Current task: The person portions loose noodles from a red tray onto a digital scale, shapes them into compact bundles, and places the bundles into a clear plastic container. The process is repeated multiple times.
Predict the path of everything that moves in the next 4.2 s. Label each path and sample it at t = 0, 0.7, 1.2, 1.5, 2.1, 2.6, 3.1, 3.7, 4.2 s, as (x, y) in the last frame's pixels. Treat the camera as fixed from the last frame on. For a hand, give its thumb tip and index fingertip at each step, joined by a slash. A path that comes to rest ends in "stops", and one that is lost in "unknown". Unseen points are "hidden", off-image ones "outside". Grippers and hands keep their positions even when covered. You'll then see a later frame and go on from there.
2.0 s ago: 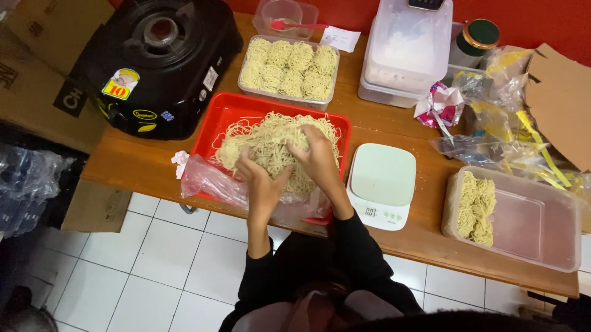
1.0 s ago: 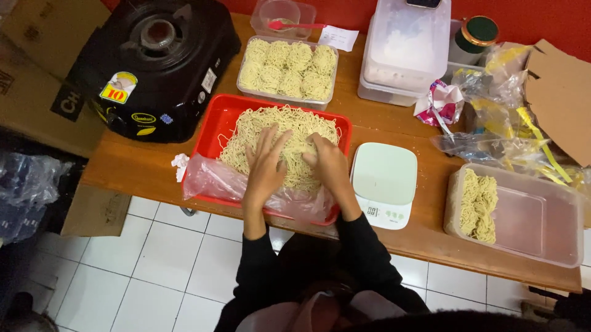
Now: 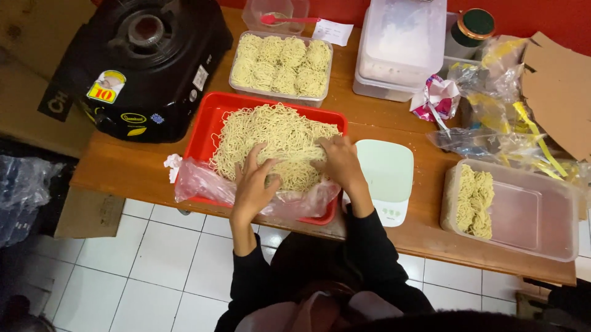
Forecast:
pile of loose yellow noodles: (275, 146) (268, 160) (292, 163) stops
yellow noodle bundle: hidden (309, 84) (317, 130) (311, 140) (276, 130) (289, 132) (279, 132) (273, 125) (272, 141)
left hand: (277, 178)/(282, 164) (263, 183)/(280, 171) (284, 163)/(279, 144) (311, 158)/(305, 134) (277, 134)/(282, 134) (288, 144)/(283, 119) (266, 133)/(264, 115) (249, 119)/(255, 94) (240, 129)/(249, 120)
right hand: (314, 164)/(316, 143) (310, 75)/(317, 72) (307, 141)/(320, 124) (312, 153)/(315, 124) (305, 165)/(301, 167) (289, 137)/(300, 121) (302, 142)/(300, 124) (303, 136)/(300, 121) (295, 157)/(293, 148)

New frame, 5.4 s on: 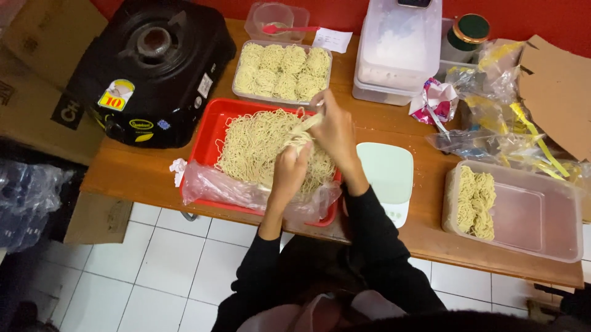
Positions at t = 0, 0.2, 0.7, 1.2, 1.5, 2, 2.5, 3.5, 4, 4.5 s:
yellow noodle bundle: (301, 136) (288, 132) (291, 128) (275, 106) (259, 70) (304, 113) (293, 149) (283, 99) (307, 116) (283, 124)
left hand: (311, 147)/(308, 161) (295, 135)/(288, 123) (288, 132)/(283, 115) (263, 105)/(268, 91) (243, 67)/(248, 43) (286, 95)/(298, 89) (289, 129)/(305, 159) (264, 81)/(278, 78) (295, 92)/(311, 91) (268, 114)/(264, 125)
right hand: (306, 123)/(314, 106) (297, 144)/(301, 130) (308, 164)/(303, 152) (290, 151)/(298, 121) (286, 158)/(292, 143) (298, 141)/(328, 102) (298, 124)/(298, 132) (278, 160)/(284, 128) (316, 122)/(306, 120) (300, 146)/(298, 153)

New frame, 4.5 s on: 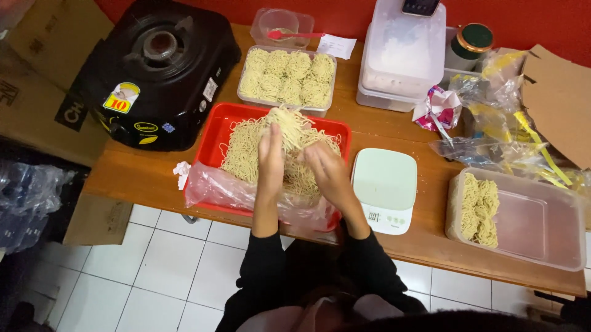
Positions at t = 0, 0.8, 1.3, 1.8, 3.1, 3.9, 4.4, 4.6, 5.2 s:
yellow noodle bundle: (289, 129) (282, 142) (335, 169) (401, 178) (388, 178) stops
small tuft of noodle strands: hidden hidden hidden hidden hidden (305, 166) (319, 139) (325, 127) (332, 130)
left hand: (276, 119)/(269, 130) (281, 138)/(284, 156) (315, 146)/(337, 145) (398, 168)/(396, 170) (381, 158)/(385, 159) (296, 167)/(300, 157) (309, 168)/(304, 150) (314, 165)/(294, 141) (291, 156)/(291, 155)
right hand: (306, 151)/(303, 158) (295, 163)/(295, 172) (328, 165)/(318, 161) (424, 159)/(400, 150) (425, 168)/(418, 164) (304, 172)/(307, 165) (322, 132)/(325, 127) (335, 119)/(340, 112) (351, 119)/(355, 111)

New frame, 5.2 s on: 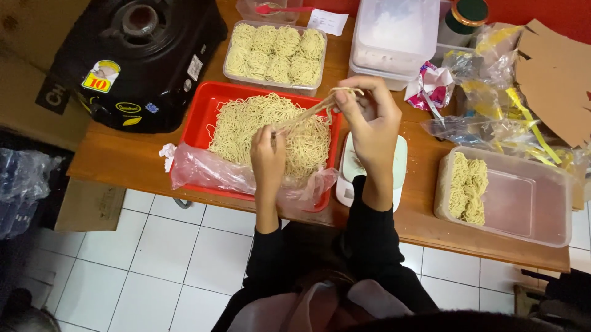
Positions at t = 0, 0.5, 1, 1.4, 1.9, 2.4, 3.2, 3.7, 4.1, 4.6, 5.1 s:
small tuft of noodle strands: (321, 106) (307, 115) (319, 105) (285, 136) (299, 116) (293, 133) (332, 95) (372, 90) (322, 140) (350, 112) (442, 113)
left hand: (281, 135)/(282, 134) (299, 132)/(301, 128) (267, 131)/(268, 125) (265, 125)/(273, 123) (296, 138)/(294, 125) (283, 136)/(282, 130) (286, 137)/(285, 137) (325, 138)/(331, 138) (313, 125)/(317, 129) (329, 134)/(336, 138) (347, 142)/(347, 149)
right hand: (339, 91)/(344, 82) (308, 116)/(309, 94) (329, 96)/(329, 88) (297, 149)/(301, 138) (302, 116)/(307, 108) (298, 136)/(297, 134) (359, 79)/(354, 78) (415, 80)/(412, 72) (320, 149)/(318, 110) (358, 110)/(349, 105) (451, 106)/(445, 104)

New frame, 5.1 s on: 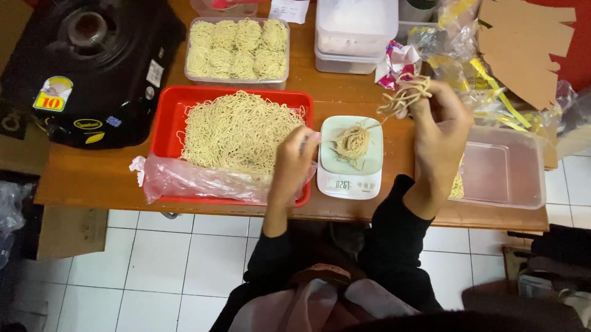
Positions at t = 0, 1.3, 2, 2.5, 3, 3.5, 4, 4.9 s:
long noodle strand: hidden hidden hidden hidden (332, 131) (343, 144) (416, 129) (364, 142)
left hand: (318, 134)/(320, 141) (338, 134)/(343, 130) (307, 138)/(314, 130) (261, 146)/(266, 136) (287, 140)/(291, 141) (345, 147)/(346, 132) (325, 139)/(326, 136) (349, 139)/(352, 117)
right hand: (413, 87)/(407, 86) (387, 140)/(383, 134) (323, 134)/(315, 129) (273, 146)/(274, 144) (354, 129)/(357, 124) (339, 147)/(336, 145) (438, 133)/(438, 124) (363, 135)/(364, 125)

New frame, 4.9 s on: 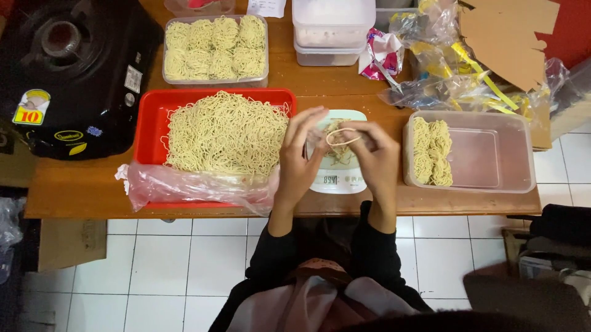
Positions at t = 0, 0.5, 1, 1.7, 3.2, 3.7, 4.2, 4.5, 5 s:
long noodle strand: hidden hidden hidden hidden (273, 134) (257, 157) (315, 139) (344, 119) (337, 111)
left hand: (326, 136)/(327, 113) (320, 139)/(324, 132) (319, 137)/(324, 131) (253, 137)/(258, 128) (246, 139)/(250, 131) (247, 152)/(253, 150) (292, 139)/(294, 124) (294, 148)/(305, 154) (220, 133)/(228, 143)
right hand: (340, 130)/(341, 120) (342, 139)/(336, 121) (361, 134)/(357, 123) (284, 140)/(279, 135) (291, 130)/(288, 132) (260, 151)/(247, 146) (307, 130)/(308, 125) (337, 111)/(340, 106) (338, 100)/(339, 94)

